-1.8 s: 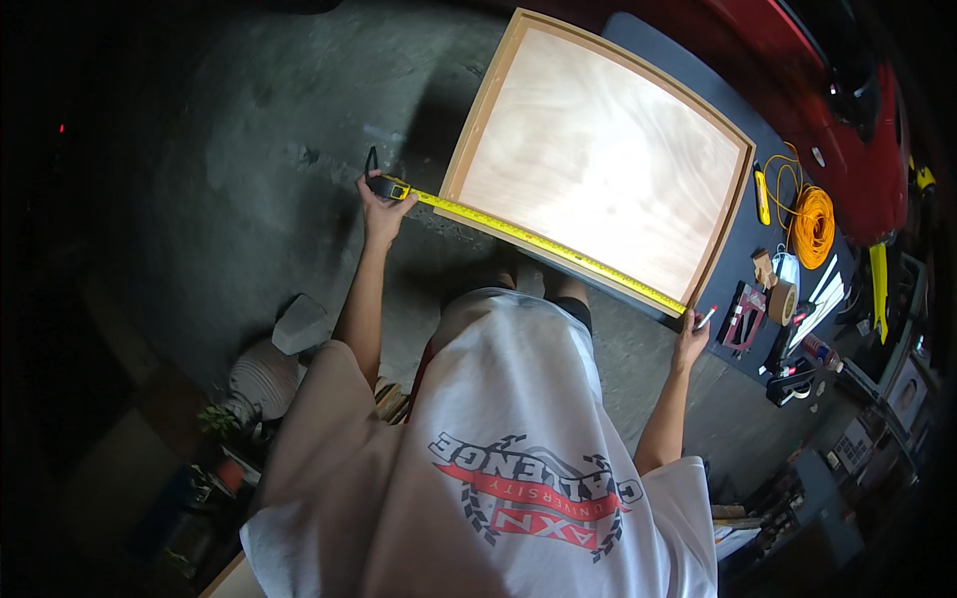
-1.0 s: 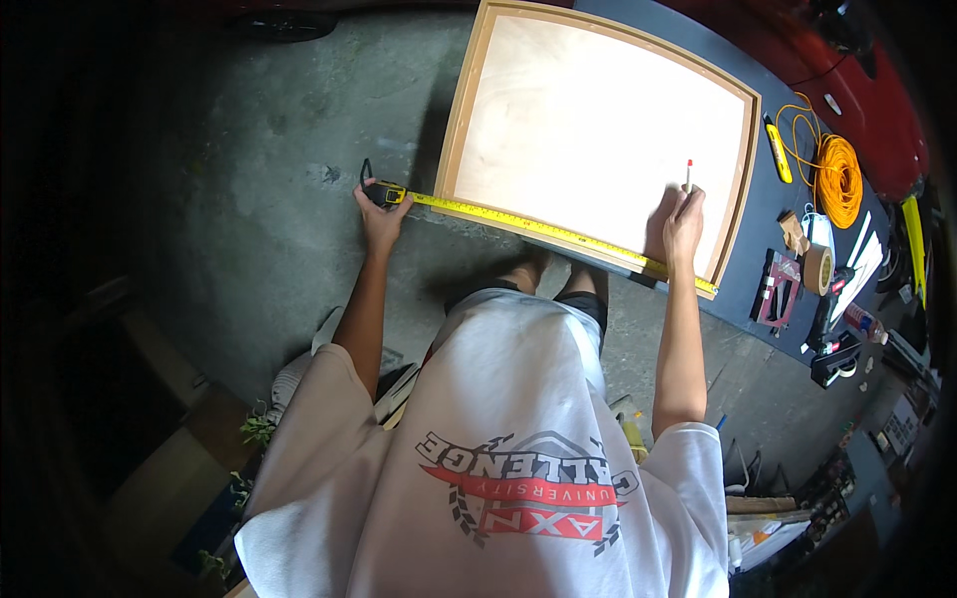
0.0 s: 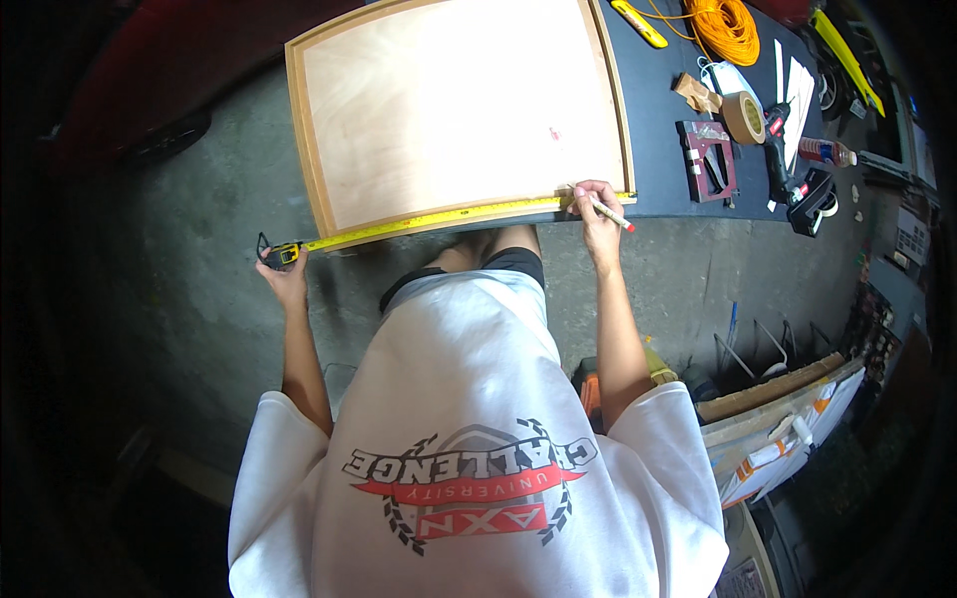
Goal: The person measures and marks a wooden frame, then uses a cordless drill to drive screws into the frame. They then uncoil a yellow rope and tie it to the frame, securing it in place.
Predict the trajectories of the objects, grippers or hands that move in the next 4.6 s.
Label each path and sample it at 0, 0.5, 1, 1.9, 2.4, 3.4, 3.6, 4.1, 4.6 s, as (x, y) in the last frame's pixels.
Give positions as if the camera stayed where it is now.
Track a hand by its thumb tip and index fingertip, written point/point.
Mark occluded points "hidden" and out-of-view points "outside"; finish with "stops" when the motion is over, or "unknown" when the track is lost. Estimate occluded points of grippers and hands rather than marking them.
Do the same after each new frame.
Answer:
yellow and black tape measure: (283, 254) (283, 256) (279, 258) (277, 255) (277, 253) (280, 251) (283, 250) (350, 52) (372, 6)
white marker with red end: (610, 214) (621, 213) (610, 218) (592, 221) (591, 223) (649, 217) (654, 215) (630, 23) outside
left hand: (302, 247)/(271, 248) (303, 249)/(271, 250) (299, 249)/(266, 251) (296, 245)/(264, 248) (296, 245)/(260, 248) (299, 244)/(268, 245) (303, 242)/(269, 243) (382, 40)/(329, 47) outside/(352, 2)
right hand: (577, 188)/(576, 188) (600, 195)/(603, 190) (581, 210)/(580, 212) (565, 212)/(563, 213) (564, 212)/(563, 213) (633, 195)/(636, 188) (634, 196)/(639, 189) (609, 7)/(615, 2) outside

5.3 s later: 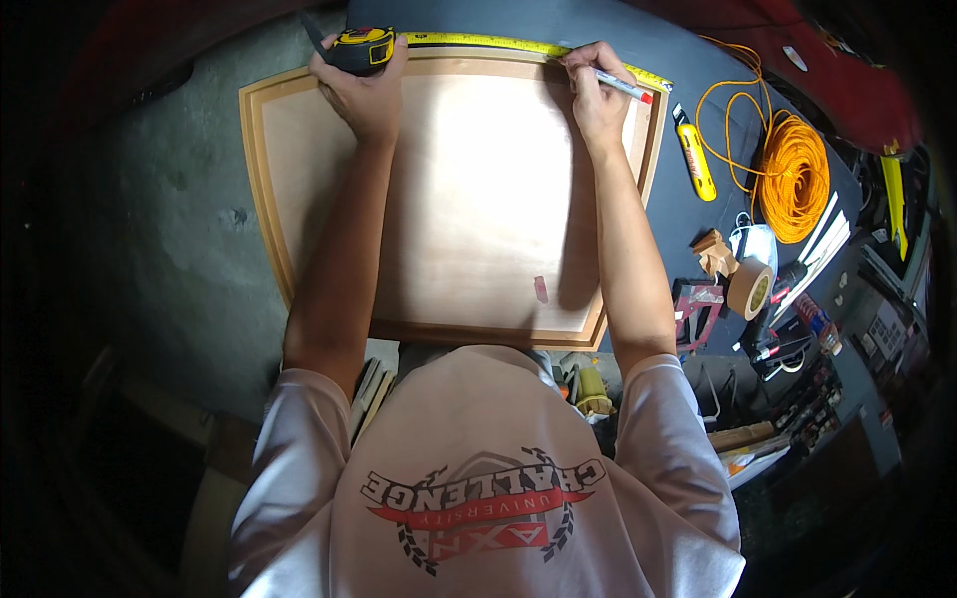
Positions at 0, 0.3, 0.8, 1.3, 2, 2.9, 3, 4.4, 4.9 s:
yellow and black tape measure: (363, 49) (364, 48) (362, 49) (378, 47) (411, 422) (548, 503) (578, 505) (720, 284) (721, 311)
white marker with red end: (622, 85) (616, 84) (611, 83) (600, 279) (492, 420) (629, 514) (644, 505) (736, 318) (736, 318)
translucent red marker cap: (540, 289) (540, 289) (540, 289) (540, 289) hidden (576, 402) (593, 411) hidden hidden
left hand: (406, 42)/(335, 40) (405, 42)/(334, 42) (405, 42)/(333, 42) (427, 39)/(351, 38) (435, 335)/(463, 343) (582, 436)/(564, 437) (607, 446)/(587, 446) (696, 243)/(707, 213) (707, 346)/(717, 338)
right hand: (577, 66)/(569, 66) (576, 65)/(567, 67) (572, 61)/(565, 65) (597, 240)/(594, 233) (485, 360)/(500, 347) (629, 466)/(606, 457) (644, 462)/(626, 448) (692, 374)/(691, 364) (600, 491)/(599, 486)

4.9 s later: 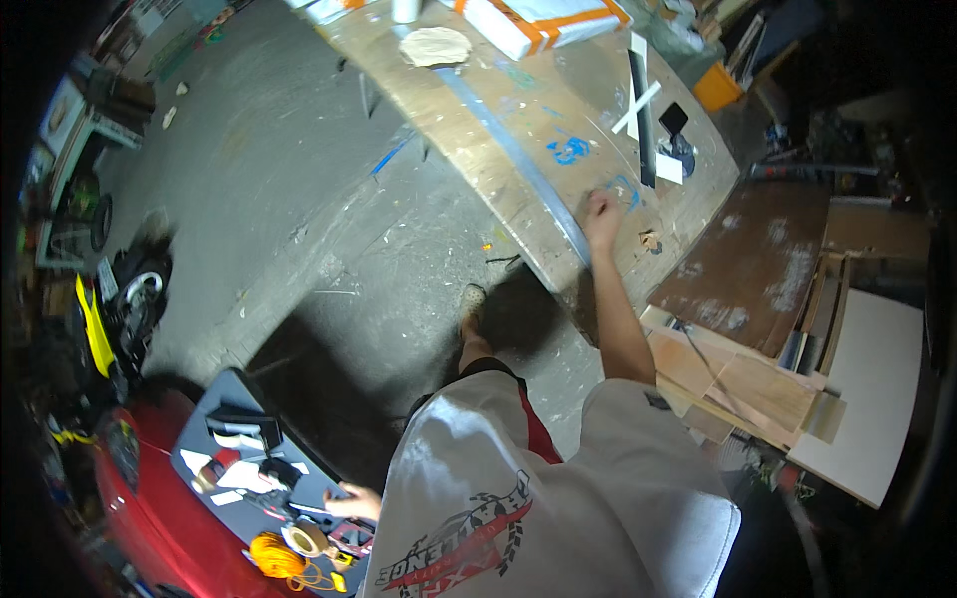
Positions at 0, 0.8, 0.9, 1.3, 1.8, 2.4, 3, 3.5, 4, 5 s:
white paper sheet: (668, 169) (668, 169) (668, 169) (670, 165) (663, 173) (676, 189) (680, 186) (680, 186) hidden hidden
left hand: (336, 481)/(326, 486) (407, 291)/(407, 299) (450, 241)/(455, 251) (602, 186)/(594, 195) (622, 158)/(629, 154) (607, 157)/(608, 151) (539, 259)/(536, 257) (427, 374)/(427, 374) (427, 525)/(431, 521) (456, 570)/(455, 565)
right hand: (594, 199)/(590, 199) (624, 174)/(628, 174) (603, 181)/(605, 180) (658, 176)/(660, 172) (669, 180)/(675, 185) (687, 196)/(698, 197) (649, 189)/(652, 185) (652, 164)/(655, 165) (382, 361)/(380, 354) (430, 574)/(428, 574)

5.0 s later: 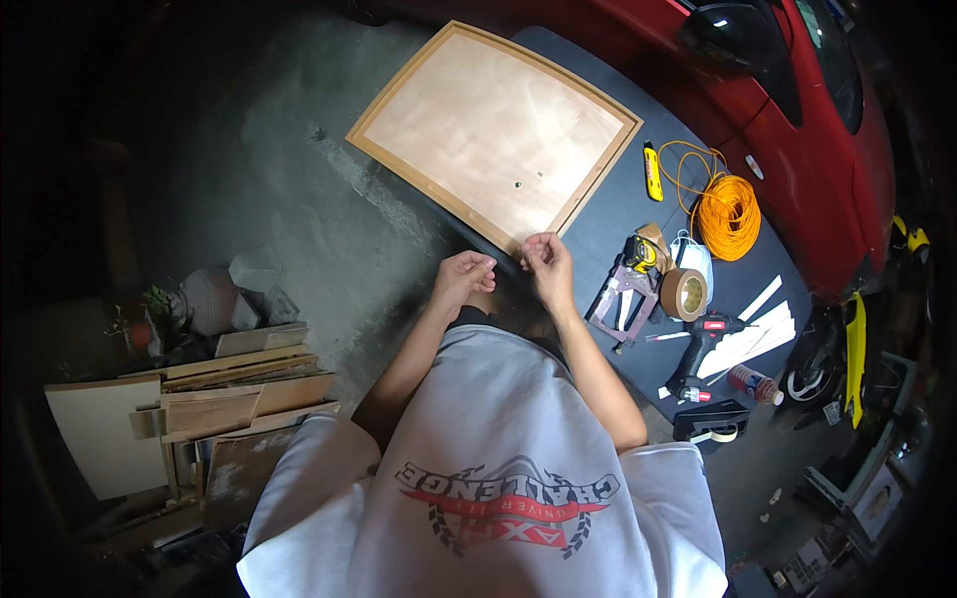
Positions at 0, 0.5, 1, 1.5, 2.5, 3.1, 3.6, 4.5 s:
black and red cordless drill: (698, 350) (698, 350) (698, 350) (698, 350) (639, 380) (524, 163) (526, 149) (527, 149)
small metal hanger with screw: hidden (487, 251) (451, 236) hidden hidden (573, 99) stops
left hand: (490, 261)/(492, 263) (471, 243)/(483, 238) (446, 231)/(452, 230) (437, 223)/(436, 219) (428, 135)/(429, 132) (569, 99)/(569, 99) (575, 93)/(568, 84) (574, 94)/(565, 86)
right hand: (526, 245)/(528, 243) (496, 248)/(496, 245) (454, 239)/(456, 236) (655, 325)/(669, 324) (642, 365)/(644, 369) (526, 157)/(526, 152) (523, 141)/(522, 137) (524, 141)/(522, 136)

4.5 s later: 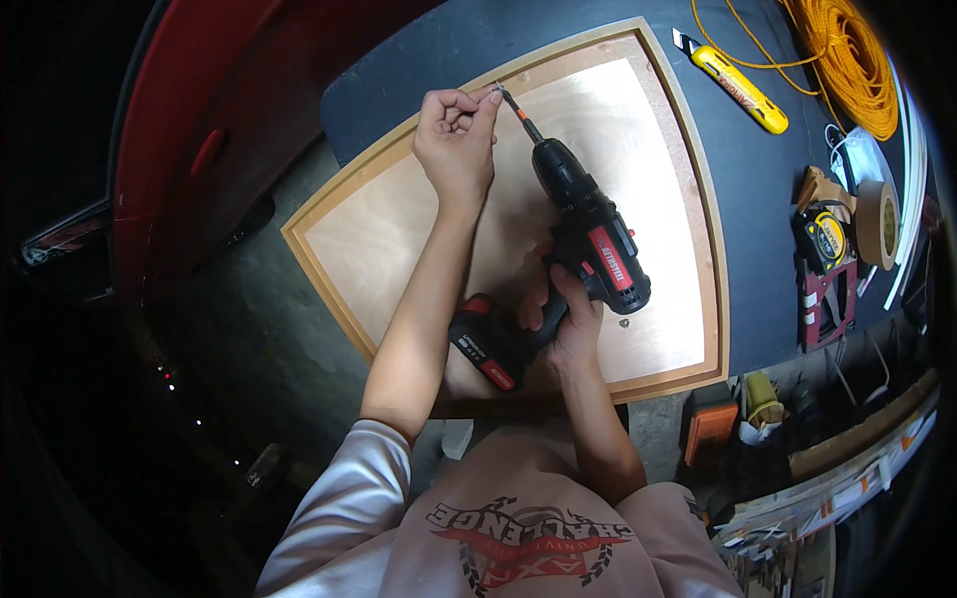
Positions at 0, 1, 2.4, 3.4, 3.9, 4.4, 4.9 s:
left hand: (496, 94)/(472, 105) (497, 93)/(475, 105) (494, 90)/(467, 79) (496, 92)/(474, 75) (489, 89)/(472, 89) (505, 70)/(502, 61) (514, 66)/(522, 36)
right hand: (558, 267)/(542, 246) (558, 264)/(543, 243) (549, 261)/(536, 244) (550, 256)/(538, 252) (545, 254)/(537, 247) (538, 252)/(527, 231) (537, 248)/(529, 240)

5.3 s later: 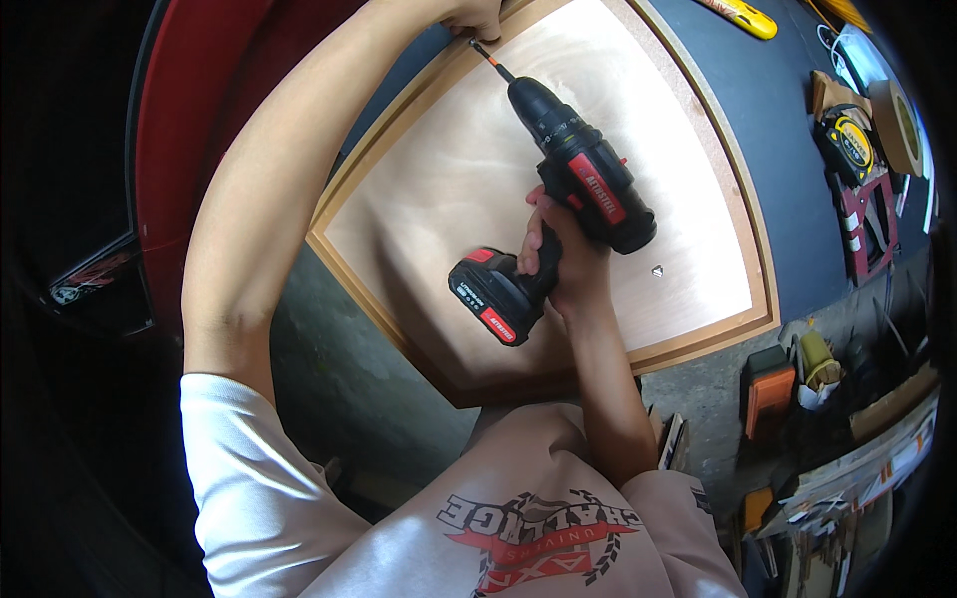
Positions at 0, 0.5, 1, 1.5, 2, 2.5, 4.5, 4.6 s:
wooden frame with plywood back: (520, 187) (522, 186) (523, 185) (524, 190) (534, 201) (534, 201) (561, 201) (564, 196)
black and red cordless drill: (568, 202) (571, 198) (571, 197) (569, 195) (786, 283) (828, 121) (852, 140) (852, 140)
left hand: (486, 32)/(477, 8) (490, 36)/(471, 18) (490, 35)/(472, 17) (490, 33)/(477, 19) (396, 81)/(401, 83) (561, 369)/(581, 377) (432, 263)/(435, 257) (434, 257)/(436, 251)
right hand: (541, 200)/(535, 196) (545, 199)/(536, 194) (545, 198)/(533, 183) (544, 193)/(532, 186) (751, 351)/(777, 301) (851, 177)/(857, 121) (763, 230)/(777, 233) (764, 231)/(778, 236)

